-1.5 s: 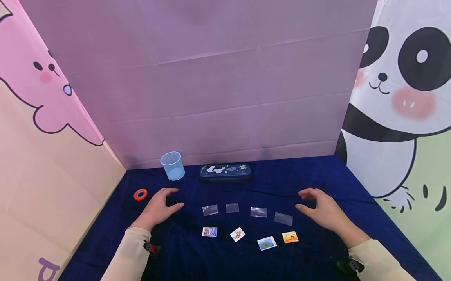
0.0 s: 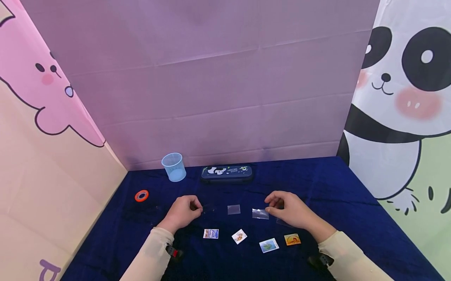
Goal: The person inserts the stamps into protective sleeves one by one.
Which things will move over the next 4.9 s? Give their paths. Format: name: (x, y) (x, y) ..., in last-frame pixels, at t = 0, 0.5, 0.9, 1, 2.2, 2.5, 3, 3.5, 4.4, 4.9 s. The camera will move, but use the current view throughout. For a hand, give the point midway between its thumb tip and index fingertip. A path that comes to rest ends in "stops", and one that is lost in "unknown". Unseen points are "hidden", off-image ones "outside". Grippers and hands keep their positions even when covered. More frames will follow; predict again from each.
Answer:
clear plastic sleeve: (209, 209) (195, 210) (186, 215) (185, 216) (177, 213) (175, 212) (170, 209) (170, 209) (175, 197) (185, 183)
purple and blue stamp: (211, 233) (211, 233) (211, 233) (211, 233) (211, 233) (211, 234) (210, 234) (211, 233) (219, 208) (227, 195)
left hand: (211, 208) (199, 209) (191, 212) (190, 212) (183, 210) (181, 209) (176, 206) (176, 206) (182, 195) (191, 182)
right hand: (273, 203) (261, 204) (250, 206) (248, 206) (223, 226) (221, 229) (221, 230) (223, 229) (232, 206) (237, 190)

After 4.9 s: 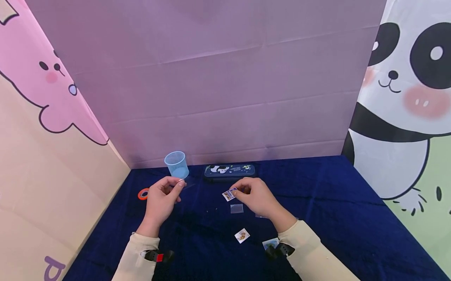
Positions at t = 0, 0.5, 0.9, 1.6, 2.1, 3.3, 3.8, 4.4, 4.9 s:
clear plastic sleeve: (188, 182) (201, 181) (208, 183) (215, 186) (216, 186) stops
purple and blue stamp: (230, 194) (234, 186) (233, 181) (229, 182) (228, 184) (227, 187) stops
left hand: (194, 181) (208, 177) (213, 179) (220, 181) stops
right hand: (240, 189) (245, 182) (246, 178) (243, 180) (241, 182) stops

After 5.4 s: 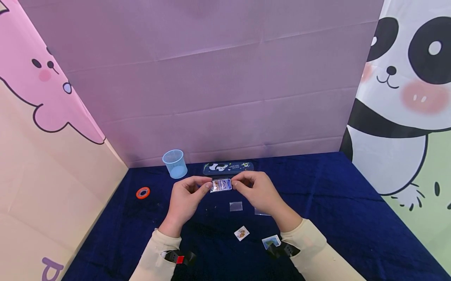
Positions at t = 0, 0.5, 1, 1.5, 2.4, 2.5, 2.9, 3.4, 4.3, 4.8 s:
clear plastic sleeve: (219, 186) (220, 187) (222, 188) (222, 188) (212, 184) (210, 184) (205, 184) (199, 187) (196, 200) (196, 203)
purple and blue stamp: (222, 185) (222, 186) (222, 187) (223, 187) (212, 184) (210, 184) (205, 184) (199, 187) (196, 200) (197, 203)
left hand: (220, 180) (221, 181) (222, 181) (223, 183) (213, 180) (212, 179) (207, 180) (202, 184) (200, 194) (200, 198)
right hand: (240, 182) (239, 184) (239, 185) (239, 185) (238, 187) (239, 188) (243, 195) (245, 201) (247, 219) (247, 223)

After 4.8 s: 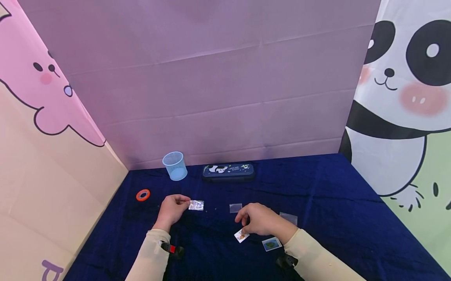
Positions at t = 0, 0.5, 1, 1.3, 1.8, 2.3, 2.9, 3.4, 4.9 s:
white stamp with orange figure: (242, 235) (241, 236) (242, 235) (244, 235) (247, 224) (253, 212) (260, 196) (266, 190) (265, 187)
clear plastic sleeve: (236, 208) (236, 208) (236, 208) (236, 208) (236, 208) (236, 208) (236, 208) (236, 208) (224, 192)
left hand: (200, 200) (201, 201) (200, 202) (200, 201) (203, 198) (219, 198) (233, 200) (239, 201) (229, 190)
right hand: (247, 225) (247, 227) (250, 230) (251, 229) (255, 218) (260, 204) (270, 193) (275, 187) (273, 184)

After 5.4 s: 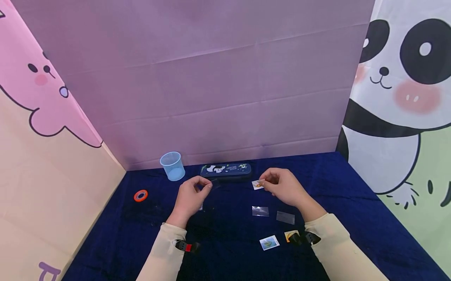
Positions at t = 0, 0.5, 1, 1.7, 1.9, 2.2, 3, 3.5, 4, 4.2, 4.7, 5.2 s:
white stamp with orange figure: (259, 184) (257, 180) (257, 177) (253, 178) (252, 179) (248, 182) (242, 183) (242, 184) (241, 183) (241, 184) (240, 184) (238, 187)
clear plastic sleeve: (214, 185) (212, 179) (209, 177) (216, 179) (217, 181) (221, 184) (227, 186) stops
left hand: (221, 183) (217, 177) (213, 174) (221, 176) (223, 178) (227, 180) (232, 181) stops
right hand: (267, 181) (266, 177) (267, 174) (265, 174) (263, 175) (259, 178) (253, 181) (253, 181) (253, 181) (253, 181) (252, 181) (250, 184)

